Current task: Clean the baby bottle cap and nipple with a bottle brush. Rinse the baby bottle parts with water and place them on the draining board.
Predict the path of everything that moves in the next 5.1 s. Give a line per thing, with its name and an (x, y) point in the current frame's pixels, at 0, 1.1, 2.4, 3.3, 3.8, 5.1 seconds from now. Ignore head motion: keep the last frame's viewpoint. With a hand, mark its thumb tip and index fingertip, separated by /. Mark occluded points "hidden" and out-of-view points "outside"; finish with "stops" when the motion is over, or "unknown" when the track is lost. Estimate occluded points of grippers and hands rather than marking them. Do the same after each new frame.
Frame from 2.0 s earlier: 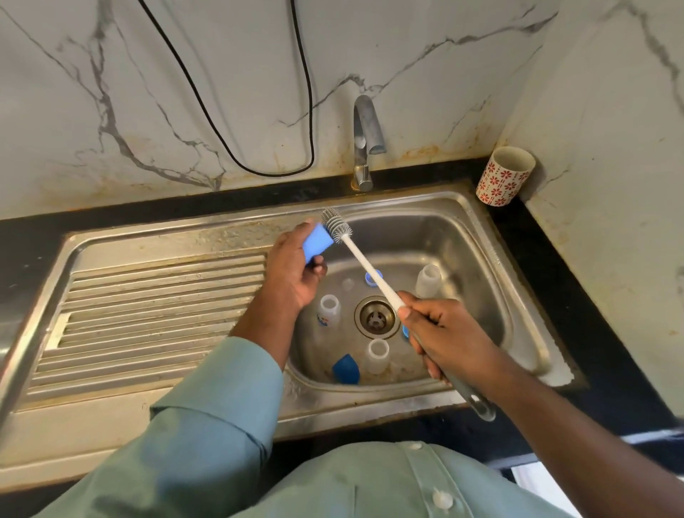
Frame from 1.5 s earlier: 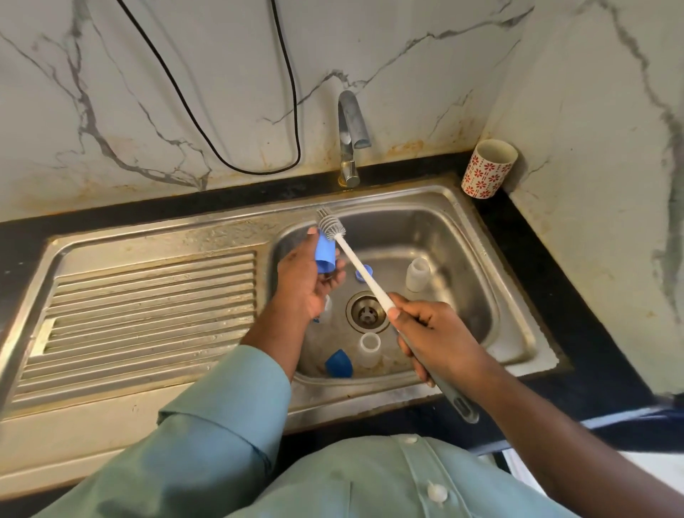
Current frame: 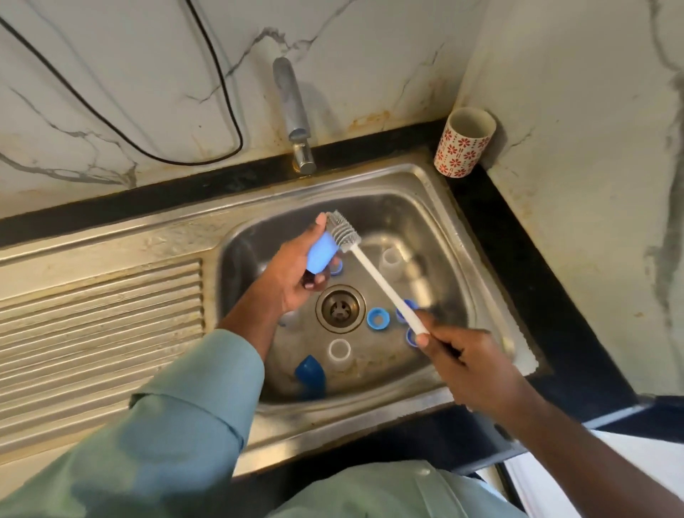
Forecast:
white bottle brush with grey handle: (413, 320) (463, 270) (540, 125) stops
periwinkle blue bottle cap: (322, 252) hidden (371, 250) stops
clear baby bottle: (392, 262) (392, 262) (392, 262) (335, 239) (327, 239) (325, 238)
left hand: (325, 221)/(338, 239) (373, 254)/(385, 223) (374, 216)/(377, 195) (299, 158)/(307, 157) (306, 172)/(295, 166) (305, 172)/(294, 165)
right hand: (420, 338)/(405, 321) (461, 278)/(459, 238) (431, 190)/(429, 183) (326, 242)/(330, 213) (321, 237)/(328, 216) (325, 211)/(328, 225)

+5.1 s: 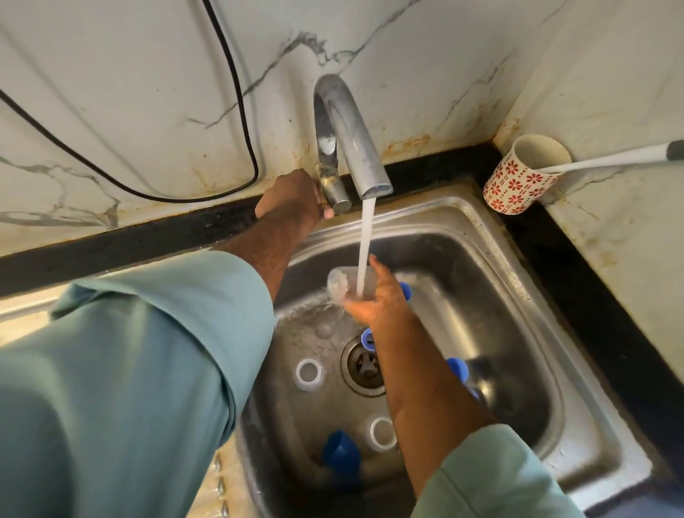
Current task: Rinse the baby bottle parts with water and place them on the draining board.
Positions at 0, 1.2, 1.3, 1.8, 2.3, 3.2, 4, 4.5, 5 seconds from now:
clear baby bottle: (351, 284) (349, 320) (350, 318) (353, 316) (366, 318) (370, 316) (360, 309) (375, 329) (362, 252)
left hand: (332, 211)/(316, 201) (335, 209)/(317, 201) (335, 210)/(317, 202) (334, 210)/(317, 201) (333, 210)/(317, 201) (334, 211)/(315, 199) (331, 200)/(324, 203) (328, 238)/(328, 192) (189, 384)/(181, 340)
right hand: (354, 256)/(355, 269) (332, 286)/(331, 307) (348, 269)/(336, 295) (362, 281)/(351, 297) (340, 296)/(360, 286) (379, 286)/(359, 293) (347, 309)/(356, 285) (356, 309)/(359, 323) (379, 289)/(369, 252)

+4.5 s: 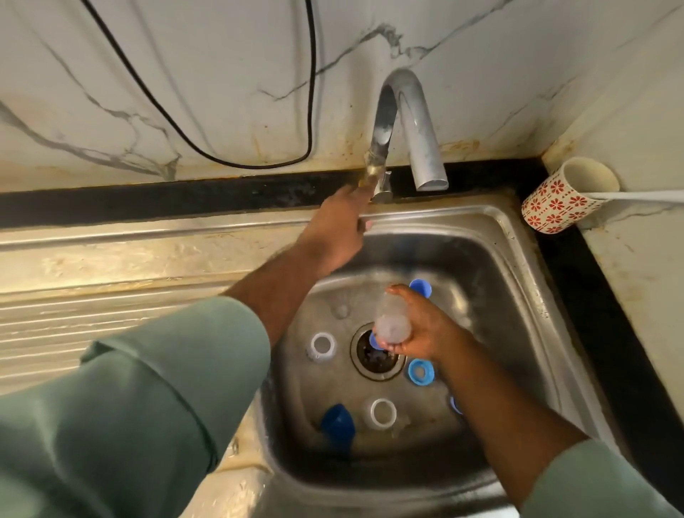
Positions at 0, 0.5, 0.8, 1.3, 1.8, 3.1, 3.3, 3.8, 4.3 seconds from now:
clear baby bottle: (392, 318) (396, 244) (288, 307) (169, 301) (149, 297) (184, 288) (184, 288) hidden hidden
clear baby bottle with colorful print: (322, 346) (322, 346) (322, 346) (322, 346) (322, 346) (387, 277) (394, 269) (371, 281) (379, 310)
chrome faucet handle: (376, 184) (381, 184) (381, 184) (381, 184) (381, 184) (383, 183) (378, 184) (367, 186) (361, 196)
left hand: (366, 224)/(374, 181) (219, 333)/(217, 292) (171, 390)/(139, 310) (164, 390)/(143, 314) (157, 389)/(141, 317) (407, 184)/(382, 174) (394, 176)/(382, 168) (366, 179)/(358, 164) (353, 206)/(346, 206)
right hand: (378, 296)/(378, 310) (406, 281)/(402, 244) (300, 322)/(275, 273) (183, 307)/(154, 270) (164, 341)/(137, 226) (393, 278)/(400, 250) (395, 264)/(401, 232) (367, 273)/(371, 255) (379, 280)/(366, 285)

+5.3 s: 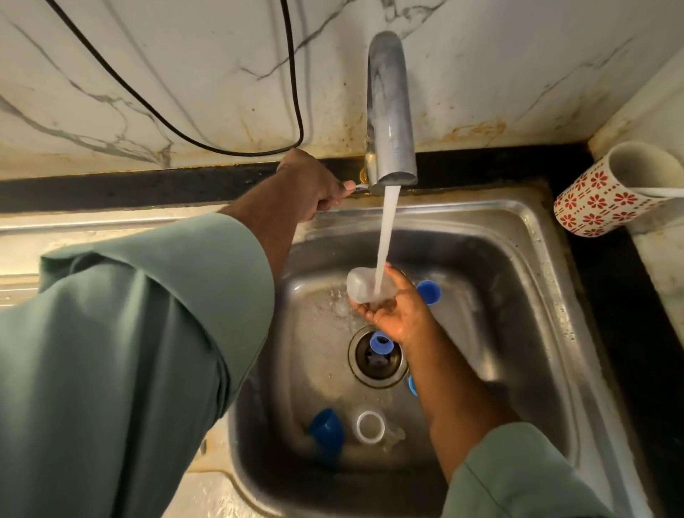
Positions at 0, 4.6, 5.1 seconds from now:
clear baby bottle with colorful print: (370, 286) (380, 315) (380, 317)
right hand: (380, 262)/(371, 275) (386, 288)/(363, 297) (378, 286)/(364, 293)

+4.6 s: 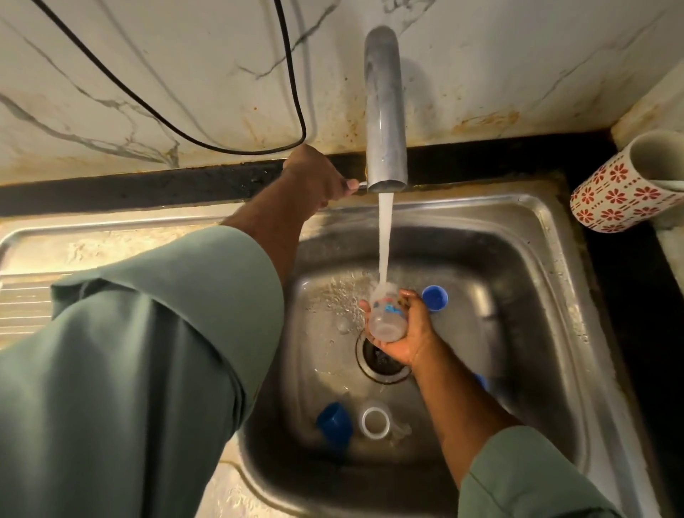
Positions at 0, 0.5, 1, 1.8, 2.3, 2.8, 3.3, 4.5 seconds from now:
clear baby bottle with colorful print: (387, 313) (386, 316) (384, 309) (396, 331) (385, 291) (281, 357) (158, 261) (96, 280)
chrome faucet handle: hidden hidden (366, 185) (382, 169) stops
right hand: (393, 286)/(371, 295) (384, 285)/(371, 291) (371, 306)/(380, 277) (375, 314)/(369, 327) (324, 278)/(348, 245) (185, 364)/(220, 340) (51, 339)/outside outside

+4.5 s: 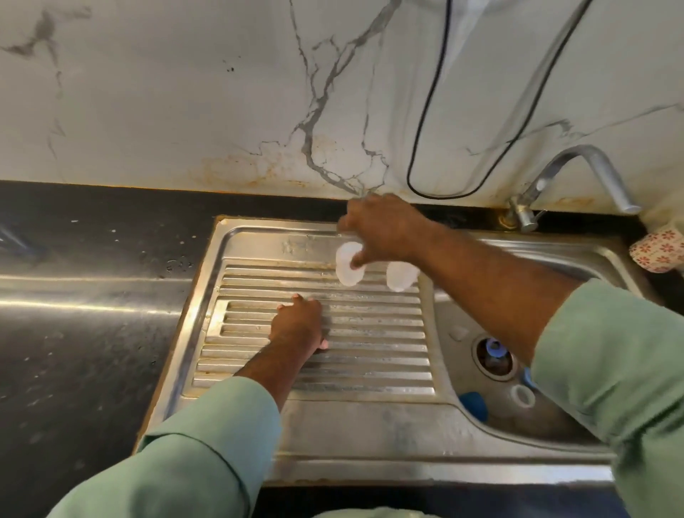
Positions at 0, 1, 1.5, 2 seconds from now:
small clear baby bottle: (520, 397) (526, 369) (536, 288) (527, 301)
left hand: (323, 346)/(311, 315) (517, 324)/(504, 324) (546, 217)/(532, 215) (534, 222)/(518, 216)
right hand: (353, 268)/(340, 228) (535, 377)/(528, 352) (536, 296)/(535, 270) (528, 300)/(527, 282)

